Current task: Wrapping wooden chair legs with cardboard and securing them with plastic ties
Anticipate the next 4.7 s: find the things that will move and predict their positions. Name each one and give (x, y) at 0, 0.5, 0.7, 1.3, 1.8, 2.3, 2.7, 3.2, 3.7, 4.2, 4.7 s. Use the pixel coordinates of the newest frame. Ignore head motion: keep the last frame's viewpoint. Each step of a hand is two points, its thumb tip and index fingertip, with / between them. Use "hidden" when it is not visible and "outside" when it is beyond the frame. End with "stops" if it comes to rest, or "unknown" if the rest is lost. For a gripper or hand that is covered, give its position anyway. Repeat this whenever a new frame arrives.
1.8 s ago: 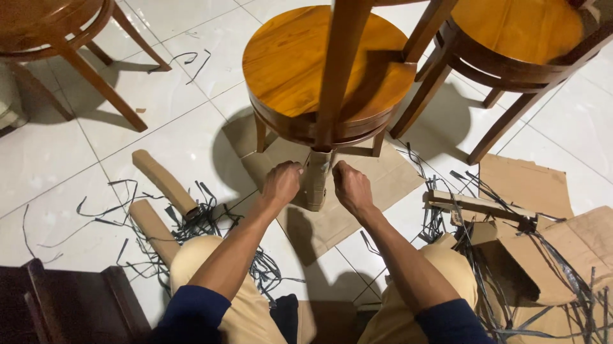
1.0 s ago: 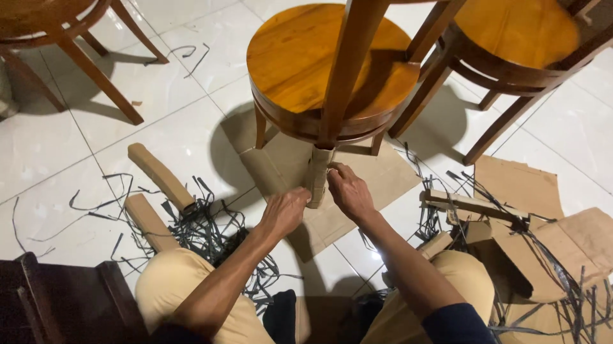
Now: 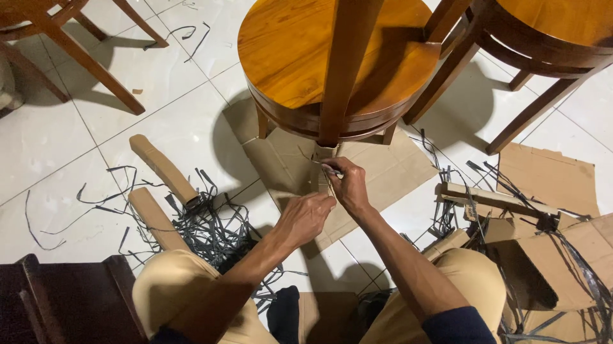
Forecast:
left hand: (326, 205)/(330, 208) (326, 174)/(327, 176) (312, 162)/(320, 159) (316, 160)/(312, 178) (317, 156)/(319, 160) (315, 165)/(317, 163) (316, 163)/(316, 160) (310, 159)/(313, 157) (313, 156)/(310, 152) (313, 157)/(312, 153) (312, 171)/(315, 161)

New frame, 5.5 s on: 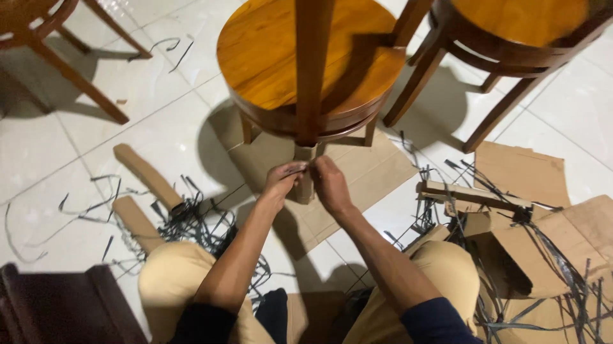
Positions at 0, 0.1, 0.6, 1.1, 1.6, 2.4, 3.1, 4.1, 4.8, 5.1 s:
left hand: (304, 168)/(304, 166) (304, 169)/(303, 163) (308, 163)/(307, 160) (294, 162)/(294, 162) (284, 159)/(287, 161) (296, 156)/(294, 158) (280, 153)/(282, 156) (298, 159)/(298, 162) (298, 173)/(299, 170) (296, 159)/(302, 154)
right hand: (311, 172)/(312, 169) (312, 172)/(313, 171) (311, 171)/(310, 171) (324, 156)/(325, 158) (337, 155)/(336, 155) (337, 158)/(329, 156) (324, 157)/(320, 158) (308, 171)/(306, 172) (306, 168)/(305, 165) (313, 168)/(307, 164)

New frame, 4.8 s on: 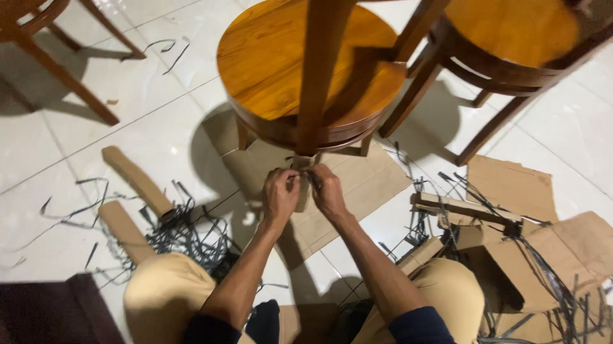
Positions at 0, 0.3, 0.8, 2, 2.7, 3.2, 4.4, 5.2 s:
black plastic tie: hidden hidden hidden hidden hidden hidden (233, 208) (346, 212)
left hand: (297, 178)/(297, 175) (295, 165)/(302, 160) (307, 169)/(309, 165) (306, 165)/(310, 171) (265, 190)/(260, 186) (222, 239)/(213, 241) (193, 186)/(198, 187) (304, 180)/(287, 165)
right hand: (306, 174)/(304, 171) (312, 174)/(306, 170) (312, 172)/(309, 169) (312, 169)/(312, 170) (321, 195)/(326, 175) (297, 250)/(293, 233) (303, 238)/(301, 221) (355, 196)/(349, 194)

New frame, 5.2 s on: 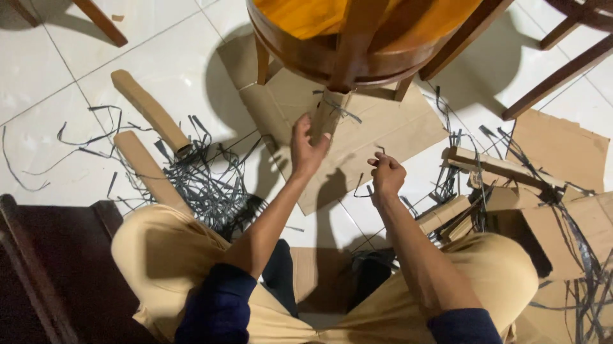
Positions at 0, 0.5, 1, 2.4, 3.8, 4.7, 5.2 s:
black plastic tie: (369, 172) (338, 135) (328, 127) (315, 133) (320, 146) (320, 134) (321, 133)
left hand: (327, 134)/(308, 115) (332, 127)/(318, 112) (322, 121)/(311, 108) (301, 139)/(304, 137) (321, 151)/(321, 155) (312, 132)/(311, 149) (321, 129)/(312, 136)
right hand: (381, 156)/(375, 153) (343, 122)/(338, 119) (321, 126)/(330, 123) (335, 146)/(332, 145) (324, 146)/(319, 147) stops

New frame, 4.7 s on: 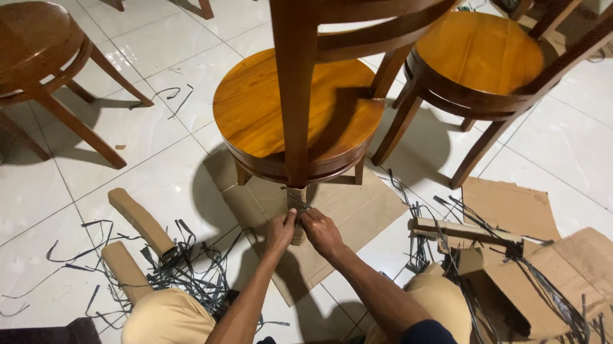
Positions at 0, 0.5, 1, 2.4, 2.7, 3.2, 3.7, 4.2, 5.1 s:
left hand: (291, 213)/(292, 228) (298, 210)/(293, 216) (270, 208)/(274, 207) (292, 204)/(290, 204) (295, 204)/(291, 204) (298, 208)/(292, 207) (294, 210)/(291, 208) stops
right hand: (304, 220)/(305, 224) (302, 222)/(301, 223) (311, 214)/(312, 218) (316, 214)/(314, 217) (302, 224)/(300, 227) (303, 216)/(303, 209) (299, 215)/(304, 217) (298, 211)/(303, 215) (293, 215)/(294, 213)

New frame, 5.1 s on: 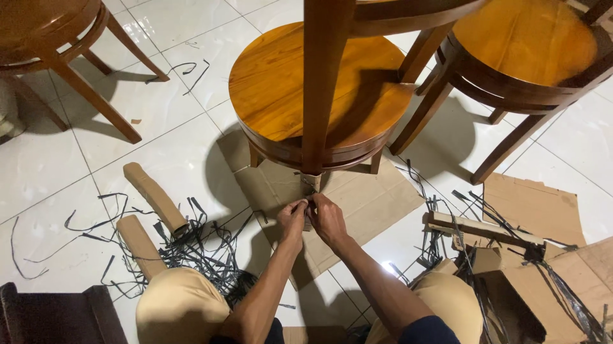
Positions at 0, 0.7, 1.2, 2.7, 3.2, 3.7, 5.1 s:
black plastic tie: (309, 202) (311, 197) (310, 200) (350, 188) stops
left hand: (307, 202)/(306, 202) (305, 204)/(303, 197) (292, 200)/(294, 201) unknown
right hand: (309, 208)/(310, 206) (310, 200)/(313, 211) (319, 197)/(319, 204) (439, 320)/(423, 296) (407, 293)/(395, 281) (333, 341)/(328, 327) outside

